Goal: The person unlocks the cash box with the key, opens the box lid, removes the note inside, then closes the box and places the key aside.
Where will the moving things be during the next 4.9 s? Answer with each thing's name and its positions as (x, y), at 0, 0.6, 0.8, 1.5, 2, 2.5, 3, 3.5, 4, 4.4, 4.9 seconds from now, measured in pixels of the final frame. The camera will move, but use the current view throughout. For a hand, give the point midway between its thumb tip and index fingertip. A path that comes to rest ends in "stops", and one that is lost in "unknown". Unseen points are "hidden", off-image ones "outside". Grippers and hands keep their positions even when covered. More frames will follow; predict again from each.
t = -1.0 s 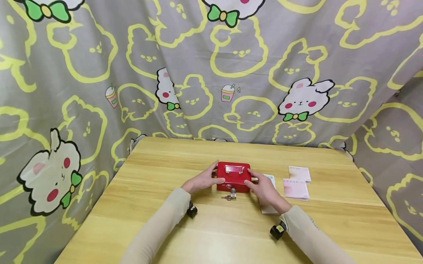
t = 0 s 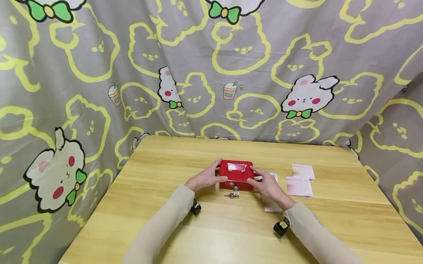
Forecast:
right hand: (249, 175) (252, 181) (248, 188) (238, 195) (235, 197) (238, 195) (237, 194) stops

